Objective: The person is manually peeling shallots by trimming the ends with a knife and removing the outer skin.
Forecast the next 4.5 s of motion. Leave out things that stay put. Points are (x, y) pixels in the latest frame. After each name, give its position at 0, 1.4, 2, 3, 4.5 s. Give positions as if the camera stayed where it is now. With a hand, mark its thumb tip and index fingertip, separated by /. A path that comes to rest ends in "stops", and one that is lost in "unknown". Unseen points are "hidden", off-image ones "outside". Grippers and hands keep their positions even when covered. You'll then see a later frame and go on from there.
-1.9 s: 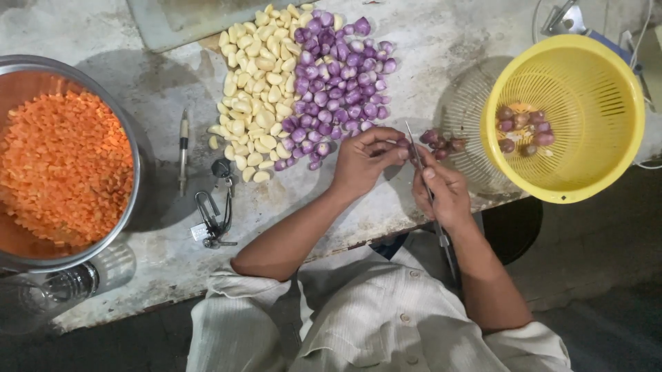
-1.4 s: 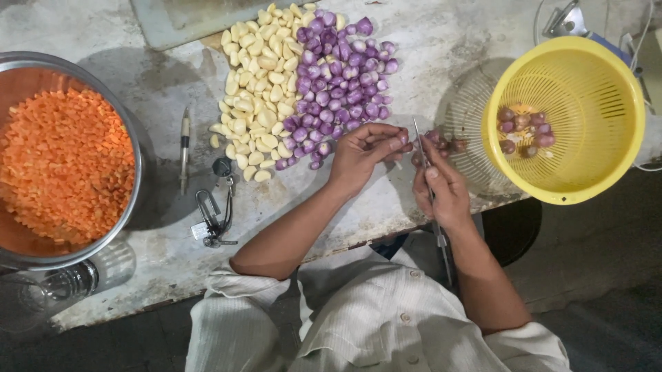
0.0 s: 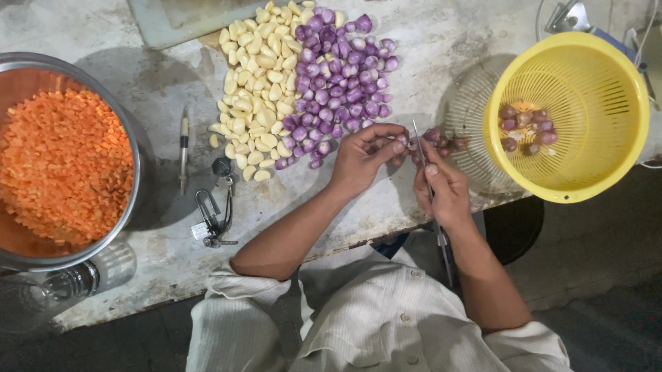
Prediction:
right hand: (432, 167)/(426, 142) (429, 170)/(419, 143) (422, 174)/(416, 145) (418, 172)/(413, 146) (436, 167)/(421, 141)

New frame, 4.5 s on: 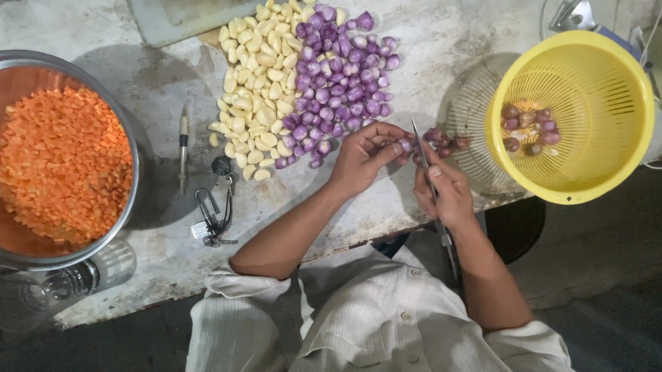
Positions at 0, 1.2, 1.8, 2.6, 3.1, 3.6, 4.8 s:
right hand: (436, 166)/(421, 140) (433, 167)/(422, 141) (436, 165)/(424, 139) (424, 171)/(420, 140) (431, 168)/(419, 142) (423, 173)/(415, 144) (427, 172)/(416, 148)

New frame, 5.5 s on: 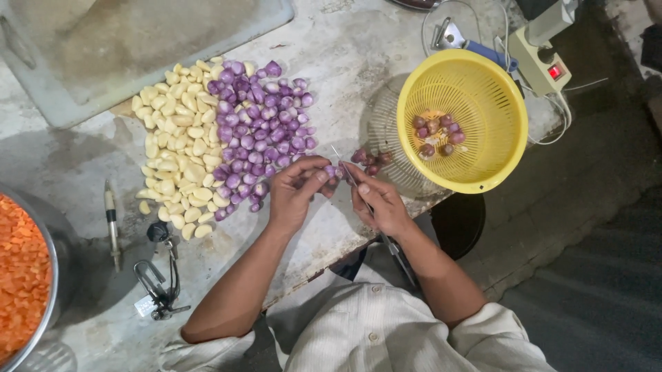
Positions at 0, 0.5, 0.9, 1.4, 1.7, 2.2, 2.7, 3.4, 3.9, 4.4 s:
right hand: (366, 186)/(349, 165) (369, 185)/(351, 163) (370, 184)/(353, 161) (371, 182)/(350, 166) (368, 180)/(353, 176) (354, 188)/(343, 161) (352, 186)/(341, 166) (355, 186)/(342, 162) (357, 183)/(343, 162) (360, 182)/(343, 159)

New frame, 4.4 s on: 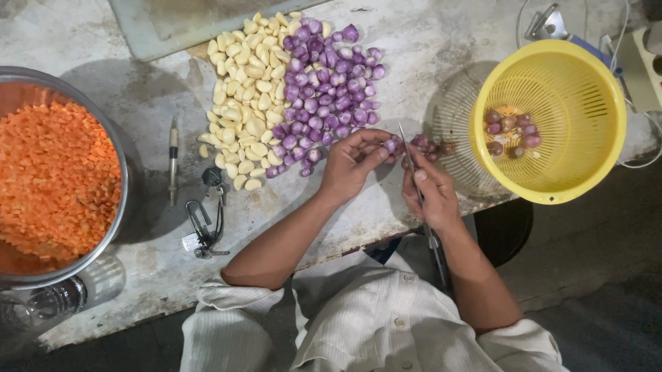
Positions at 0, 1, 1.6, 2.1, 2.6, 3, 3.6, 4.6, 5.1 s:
large kitchen knife with dark handle: (424, 207) (423, 206) (425, 206) (425, 205) (425, 205) (419, 205) (429, 199) (466, 235) (545, 305)
small purple shallot: (390, 147) (393, 150) (369, 144) (392, 151) (386, 146) (393, 148) (367, 132) hidden hidden
left hand: (386, 153)/(386, 138) (387, 155)/(391, 142) (374, 144)/(379, 130) (390, 158)/(393, 142) (387, 152)/(387, 136) (391, 157)/(388, 134) (358, 126)/(368, 120) (402, 151)/(412, 142) (479, 217)/(482, 219)
right hand: (422, 170)/(410, 142) (421, 171)/(409, 145) (427, 168)/(420, 141) (425, 171)/(413, 144) (424, 170)/(411, 141) (414, 175)/(406, 144) (435, 163)/(424, 136) (475, 204)/(448, 177) (573, 281)/(536, 237)

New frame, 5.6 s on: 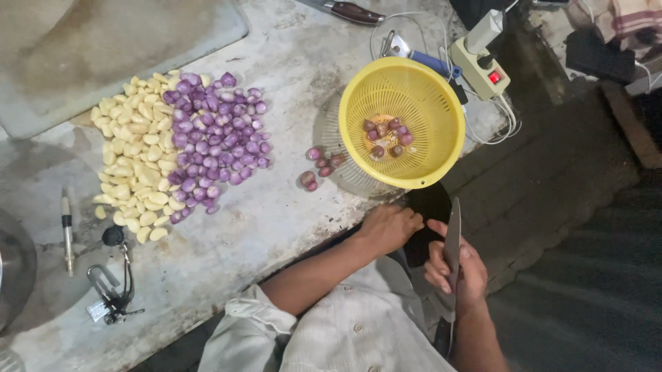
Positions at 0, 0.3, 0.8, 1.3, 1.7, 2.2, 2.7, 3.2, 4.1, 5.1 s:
large kitchen knife with dark handle: (450, 277) (435, 265) (362, 217) (324, 200) (329, 205) (327, 209) (324, 208) (326, 205) (327, 203) (329, 200)
left hand: (416, 222)/(410, 223) (372, 216)/(349, 223) (310, 176)/(309, 163) (302, 181)/(298, 162) (300, 184)/(300, 168) (294, 172)/(294, 157) (289, 174)/(290, 158) (297, 184)/(301, 169) (302, 185)/(303, 174) (299, 191)/(300, 175)
right hand: (464, 245)/(431, 222) (447, 233)/(413, 209) (357, 179)/(337, 167) (299, 184)/(302, 162) (306, 179)/(309, 171) (304, 177)/(308, 166) (305, 184)/(304, 167) (306, 180)/(307, 175) (310, 184)/(308, 176) (311, 183)/(307, 178)

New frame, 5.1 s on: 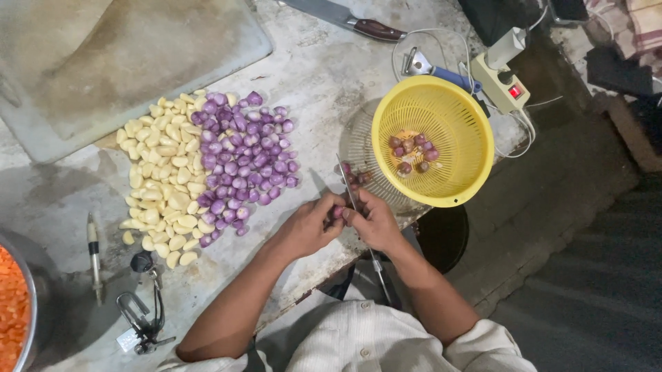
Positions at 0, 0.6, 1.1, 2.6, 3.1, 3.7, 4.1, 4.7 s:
reddish-brown shallot: (338, 212) (335, 218) (338, 219) (341, 220) (335, 211) (343, 209) (340, 208) (323, 189)
left hand: (338, 223)/(340, 206) (333, 228)/(328, 218) (333, 221)/(330, 216) (334, 220)/(331, 215) (334, 209)/(337, 198) (326, 201)/(334, 189) (335, 217)/(340, 196) (324, 199)/(321, 186)
right hand: (346, 212)/(341, 207) (343, 216)/(340, 209) (342, 217)/(340, 214) (342, 218)/(342, 216) (342, 215)/(337, 209) (340, 208)/(339, 203) (343, 209)/(341, 203) (350, 208)/(337, 181)

